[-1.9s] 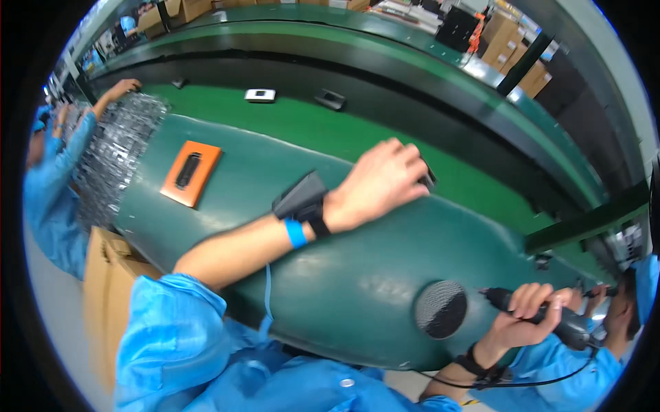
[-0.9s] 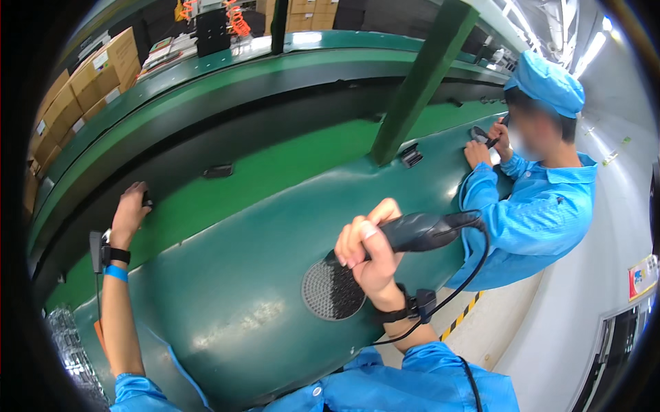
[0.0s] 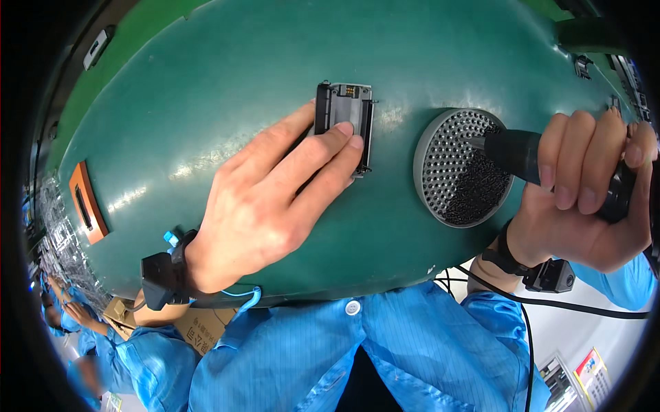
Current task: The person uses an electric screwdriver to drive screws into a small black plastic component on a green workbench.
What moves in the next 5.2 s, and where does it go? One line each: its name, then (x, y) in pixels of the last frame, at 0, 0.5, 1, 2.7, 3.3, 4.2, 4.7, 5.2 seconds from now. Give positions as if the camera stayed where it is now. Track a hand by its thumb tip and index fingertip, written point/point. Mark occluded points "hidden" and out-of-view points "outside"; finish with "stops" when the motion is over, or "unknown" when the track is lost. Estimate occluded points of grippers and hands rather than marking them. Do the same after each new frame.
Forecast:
black electric screwdriver: (552, 165) (547, 167) (557, 160) (500, 195) (517, 146) (507, 197) (516, 210) (520, 206)
black plastic component: (344, 125) (365, 143) (383, 143) (390, 126) (393, 130) (391, 127) stops
left hand: (326, 181)/(352, 139) (343, 198)/(365, 164) (357, 194)/(368, 168) (364, 210)/(369, 176) (361, 204)/(369, 177) (381, 205)/(364, 194) (368, 208)/(374, 176) (363, 209)/(371, 173)

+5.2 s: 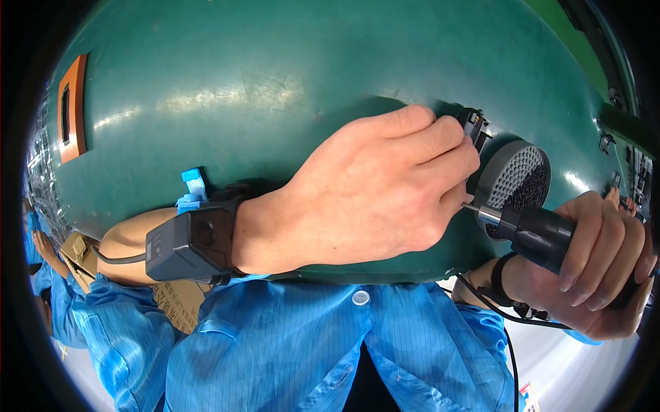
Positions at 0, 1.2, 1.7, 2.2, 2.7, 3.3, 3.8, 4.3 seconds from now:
black electric screwdriver: (559, 242) (591, 216) (568, 178) (577, 179) (580, 214) (577, 204) hidden hidden
black plastic component: (472, 132) (466, 129) (472, 132) (456, 140) (449, 136) (453, 116) (463, 110) (457, 109)
left hand: (417, 201)/(443, 169) (409, 201)/(435, 173) (419, 193)/(438, 173) (410, 179)/(440, 159) (399, 175)/(448, 149) (401, 160)/(447, 130) (431, 131)/(434, 120) (424, 162)/(421, 151)

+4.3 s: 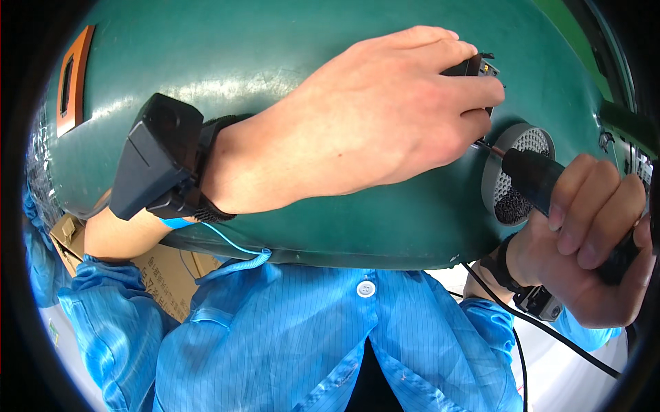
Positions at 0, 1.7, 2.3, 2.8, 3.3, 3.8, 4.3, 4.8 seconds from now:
black electric screwdriver: hidden hidden (627, 264) (598, 161) (577, 153) (582, 163) (596, 198) (591, 193)
black plastic component: (480, 88) (478, 97) (469, 125) (477, 131) (481, 132) (481, 132) (462, 110) (468, 114)
left hand: (447, 138)/(444, 126) (426, 134)/(473, 109) (432, 162)/(462, 136) (426, 168)/(452, 146) (433, 173)/(448, 156) (431, 169)/(459, 150) (419, 156)/(464, 126) (419, 146)/(463, 119)

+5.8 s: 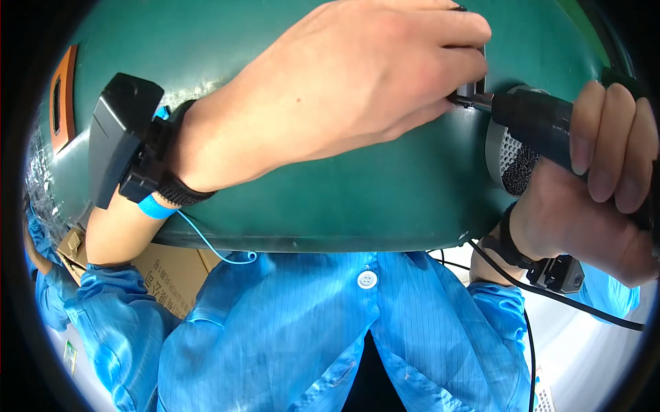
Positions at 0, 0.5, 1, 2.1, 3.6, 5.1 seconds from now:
black electric screwdriver: (567, 134) (563, 131) (554, 141) (626, 208) (621, 209) (591, 156)
black plastic component: hidden hidden hidden hidden (411, 57) (463, 108)
left hand: (438, 91)/(445, 71) (445, 97)/(454, 71) (431, 89)/(430, 72) unknown

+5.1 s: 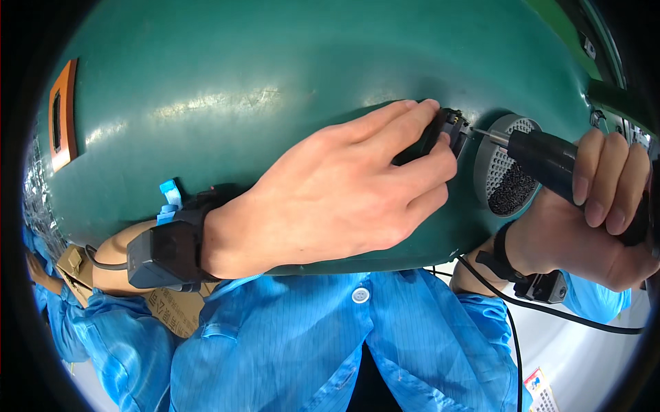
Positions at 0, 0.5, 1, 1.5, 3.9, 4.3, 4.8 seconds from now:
black electric screwdriver: (567, 173) (559, 165) (539, 157) (590, 180) (594, 166) (580, 191) (572, 189)
black plastic component: (447, 136) (450, 133) (443, 133) (438, 146) (440, 139) (449, 112) (452, 110)
left hand: (397, 189)/(410, 175) (399, 188)/(410, 176) (397, 192)/(403, 179) (395, 187)/(410, 170) (392, 183)/(415, 161) (399, 150)/(441, 125) (401, 149)/(441, 121)
right hand: (653, 209)/(646, 185) (647, 206)/(635, 172) (639, 202)/(626, 165) unknown

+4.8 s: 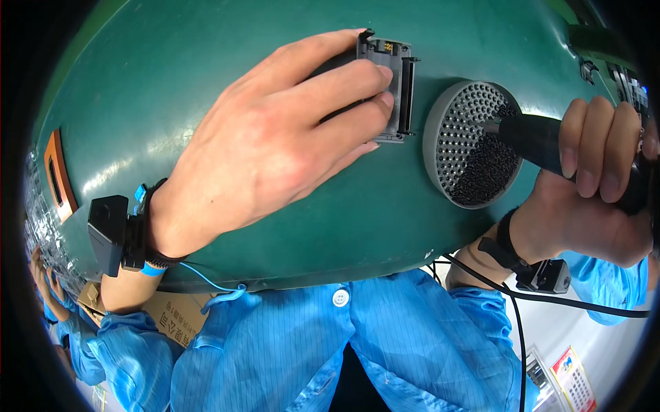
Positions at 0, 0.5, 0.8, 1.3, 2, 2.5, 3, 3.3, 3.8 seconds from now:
black electric screwdriver: (562, 149) (573, 142) (553, 146) (515, 144) (589, 168) (556, 149) (550, 142) (562, 137) (503, 120)
black plastic component: (389, 88) (394, 77) (381, 74) (390, 76) (390, 78) (392, 79) (387, 78) (390, 73) (394, 85)
left hand: (343, 144)/(375, 104) (355, 138)/(381, 99) (369, 125)/(366, 104) (367, 122)/(364, 105) (379, 121)/(381, 103) (387, 119)/(391, 98) (389, 121)/(379, 101) (357, 135)/(344, 113) (360, 130)/(338, 108)

